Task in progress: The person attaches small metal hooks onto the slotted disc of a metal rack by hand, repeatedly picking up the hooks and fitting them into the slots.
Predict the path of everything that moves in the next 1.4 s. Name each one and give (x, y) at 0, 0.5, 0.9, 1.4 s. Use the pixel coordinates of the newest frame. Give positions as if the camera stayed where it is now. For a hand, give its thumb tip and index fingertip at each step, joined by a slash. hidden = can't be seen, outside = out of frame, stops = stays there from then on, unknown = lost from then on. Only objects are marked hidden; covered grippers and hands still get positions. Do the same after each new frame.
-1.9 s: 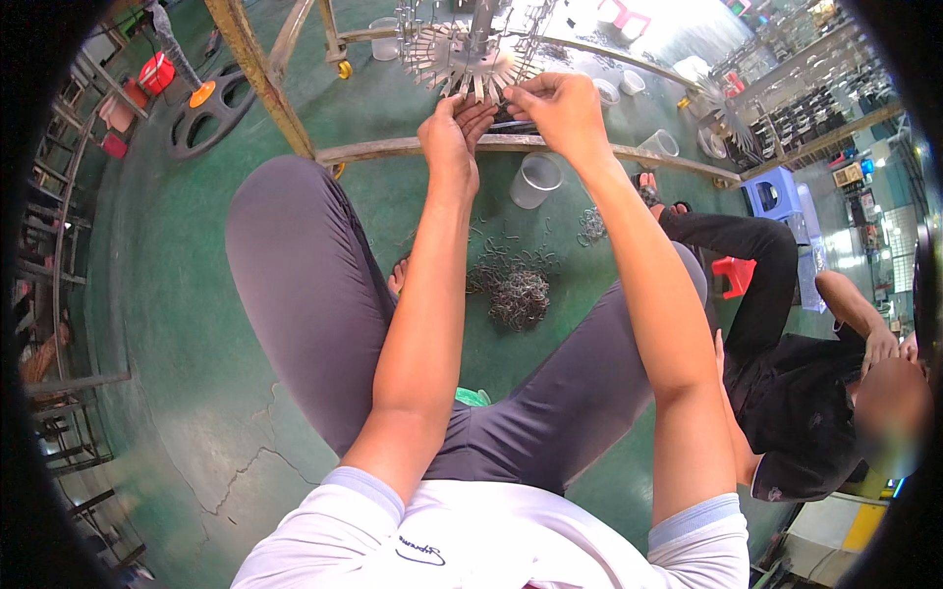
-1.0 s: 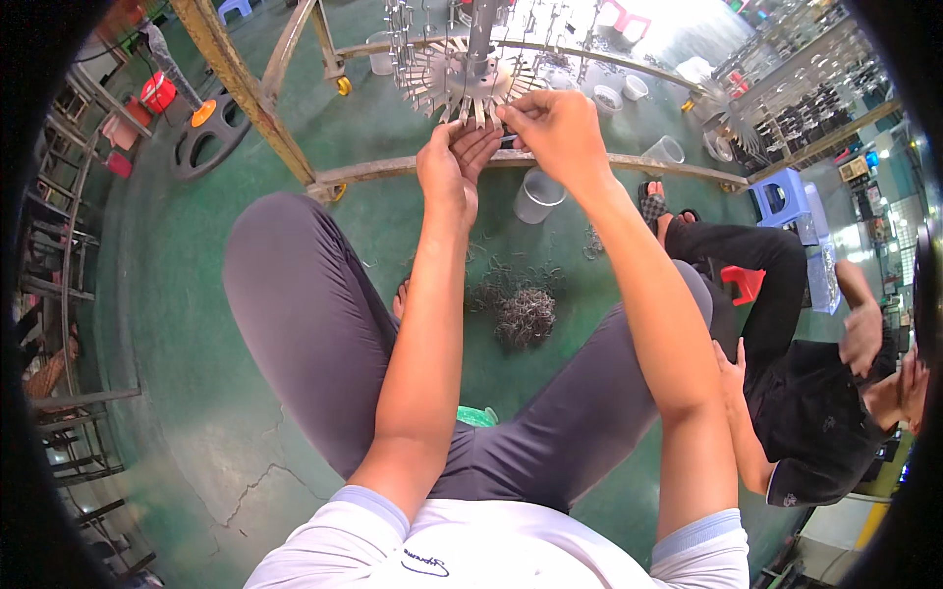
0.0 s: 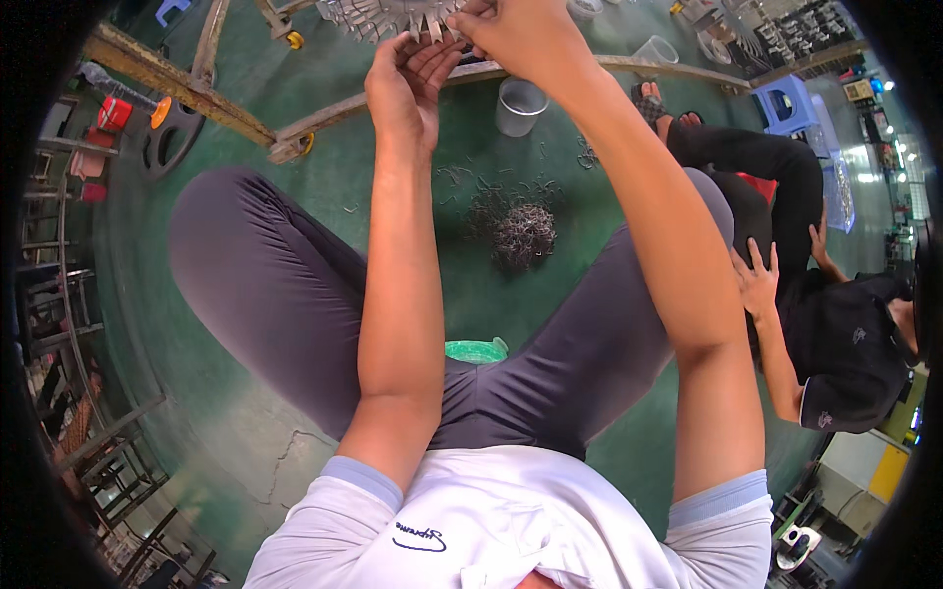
metal rack with slotted disc: (401, 9) (361, 18) hidden hidden
left hand: (397, 38)/(422, 39) (417, 46)/(433, 58) (462, 20)/(451, 10) (448, 15)/(444, 7)
right hand: (465, 16)/(476, 14) (466, 30)/(477, 31) (463, 43)/(463, 45) (499, 36)/(486, 33)

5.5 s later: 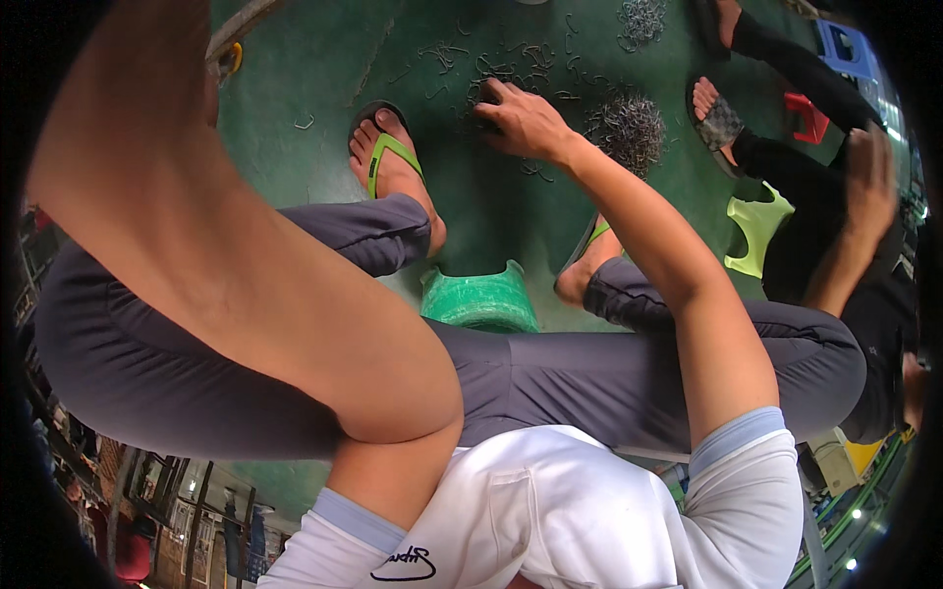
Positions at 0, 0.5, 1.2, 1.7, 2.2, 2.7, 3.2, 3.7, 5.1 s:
right hand: (490, 132)/(480, 106) (488, 99)/(492, 79) (478, 73)/(484, 57) outside (552, 62)/(550, 53) (550, 57)/(548, 54) (534, 80)/(524, 72) (531, 99)/(522, 90) unknown

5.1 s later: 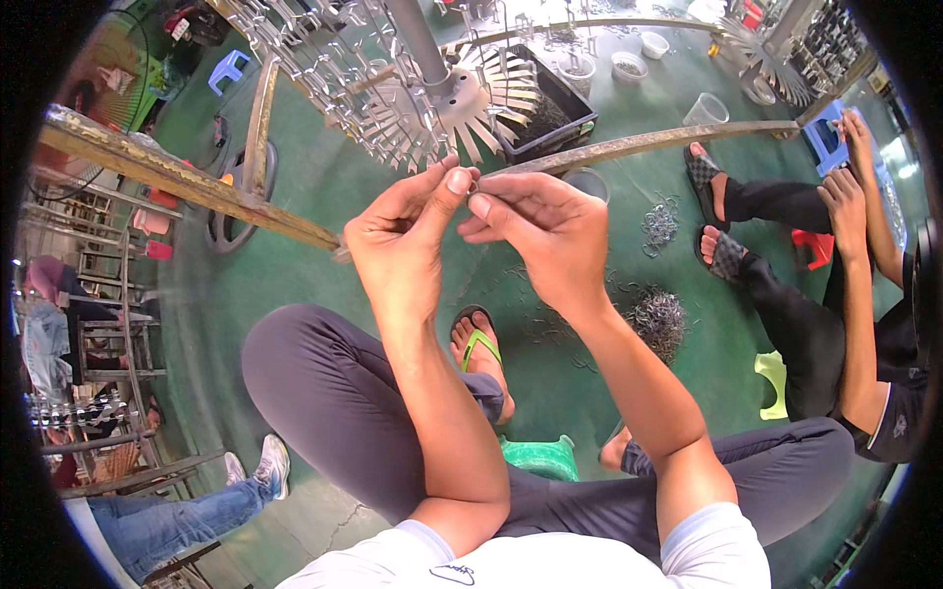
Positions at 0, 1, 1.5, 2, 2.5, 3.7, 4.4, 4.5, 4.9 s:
small metal hook: (473, 188) (487, 187) (500, 182) (504, 164) (483, 166) (494, 176) stops
left hand: (460, 177)/(449, 161) (490, 200)/(483, 192) (506, 197)/(496, 188) (510, 178)/(500, 180) (478, 176)/(470, 171) (492, 177)/(480, 171) stops
right hand: (482, 200)/(477, 184) (495, 191)/(493, 179) (511, 186)/(510, 173) (517, 176)/(517, 157) (493, 170)/(496, 167) (507, 192)/(498, 183) (510, 187)/(500, 170) (502, 192)/(492, 173) (502, 189)/(495, 176)

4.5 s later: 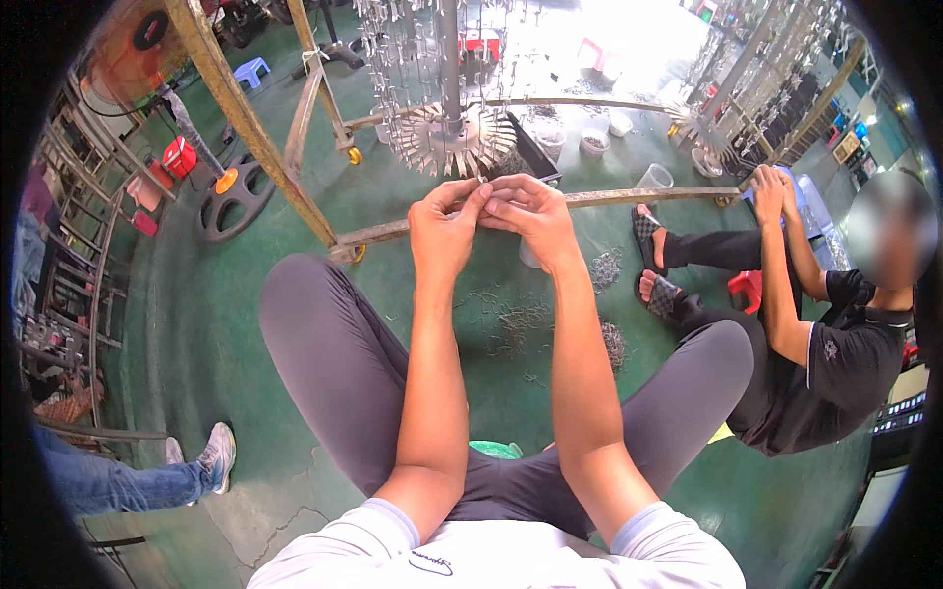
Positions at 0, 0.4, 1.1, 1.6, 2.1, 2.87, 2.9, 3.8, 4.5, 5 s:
small metal hook: (486, 187) (487, 189) (492, 190) (489, 201) (491, 198) (481, 184) (482, 185) (488, 179) (475, 158) (481, 159)
left hand: (486, 188)/(477, 183) (485, 190)/(478, 184) (490, 190)/(478, 180) outside outside (453, 160)/(442, 162) (458, 180)/(446, 182) (490, 196)/(485, 193) (445, 160)/(456, 163) (443, 160)/(461, 163)
right hand: (495, 199)/(489, 188) (494, 200)/(489, 193) (491, 206)/(490, 199) (494, 215)/(491, 205) (495, 208)/(492, 200) (490, 192)/(487, 185) (488, 193)/(486, 184) (495, 177)/(502, 177) (482, 156)/(491, 150) (490, 158)/(492, 159)

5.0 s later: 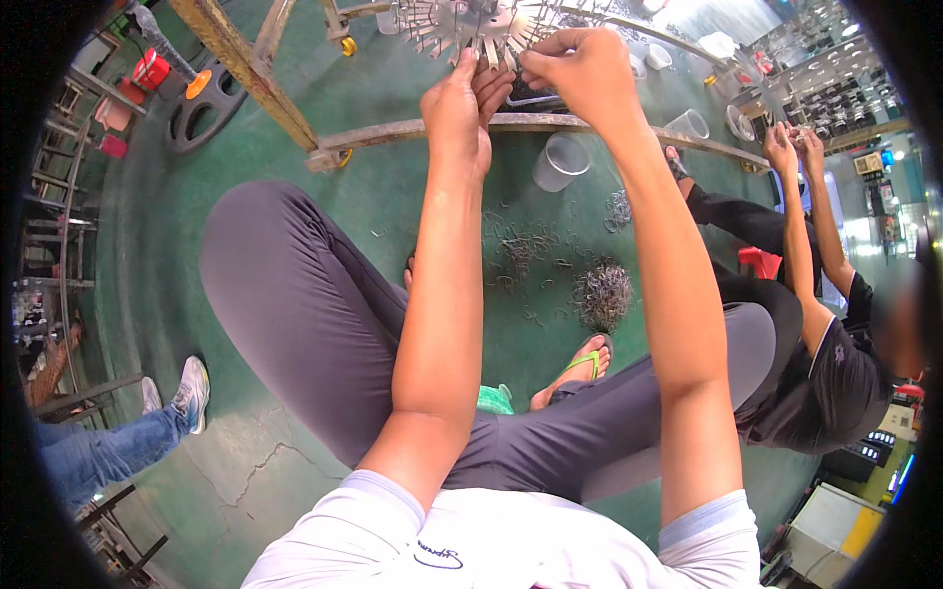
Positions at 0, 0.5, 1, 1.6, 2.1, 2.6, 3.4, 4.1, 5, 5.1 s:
left hand: (466, 52)/(488, 59) (481, 55)/(498, 64) (485, 54)/(506, 61) (470, 63)/(495, 74) (457, 61)/(490, 79) (433, 73)/(475, 86) (543, 89)/(550, 79) (625, 64)/(615, 57) (594, 54)/(574, 43) (591, 54)/(573, 44)
right hand: (532, 59)/(532, 60) (536, 60)/(537, 64) (539, 63)/(540, 63) (571, 41)/(585, 39) (569, 52)/(567, 42) (581, 58)/(573, 45) (589, 92)/(580, 76) (611, 88)/(613, 82) (557, 229)/(562, 227) (553, 228)/(557, 226)

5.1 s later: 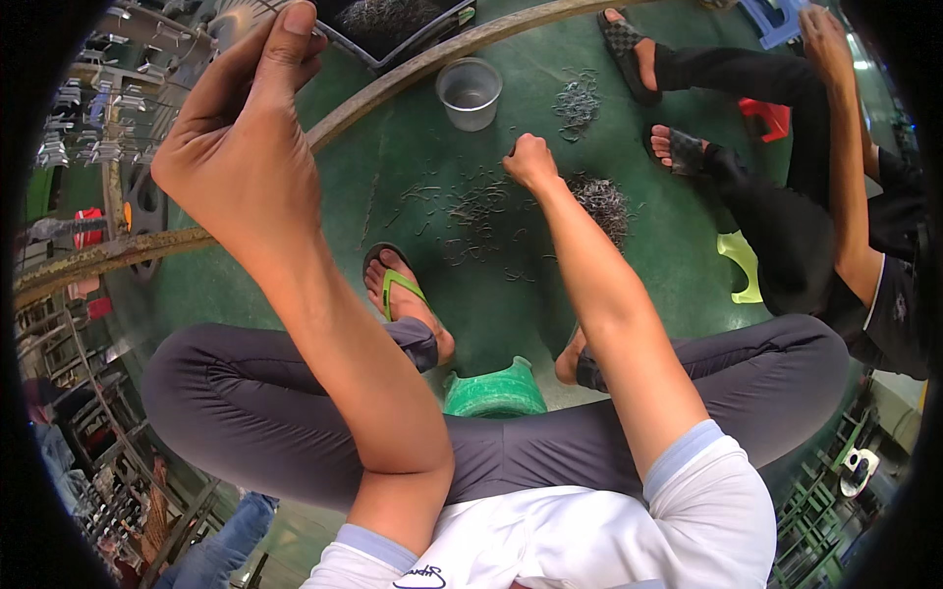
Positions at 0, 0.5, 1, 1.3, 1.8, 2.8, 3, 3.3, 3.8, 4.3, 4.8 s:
metal rack with slotted disc: (236, 27) (236, 27) (236, 27) (236, 27) (236, 27) (236, 27) (236, 27) (236, 27) (224, 74) stops
small metal hook: hidden hidden hidden (420, 70) (330, 81) (291, 72) (282, 71) (274, 50) (282, 56) (292, 62) hidden
left hand: (303, 8)/(285, 13) (299, 14)/(280, 20) (287, 40)/(276, 48) (275, 57)/(271, 61) (278, 72)/(281, 69) (325, 84)/(316, 96) (321, 85)/(309, 95) (235, 115)/(266, 94) (229, 122)/(271, 97) (235, 123)/(276, 95) (225, 135)/(271, 103)
right hand: (510, 160)/(516, 154) (498, 183)/(495, 177) (487, 184)/(495, 169) (428, 74)/(429, 66) (353, 106)/(352, 76) (309, 67)/(319, 55) (298, 65)/(311, 46) (288, 48)/(300, 36) (292, 52)/(306, 40) (303, 61)/(315, 49) (303, 48)/(325, 6)

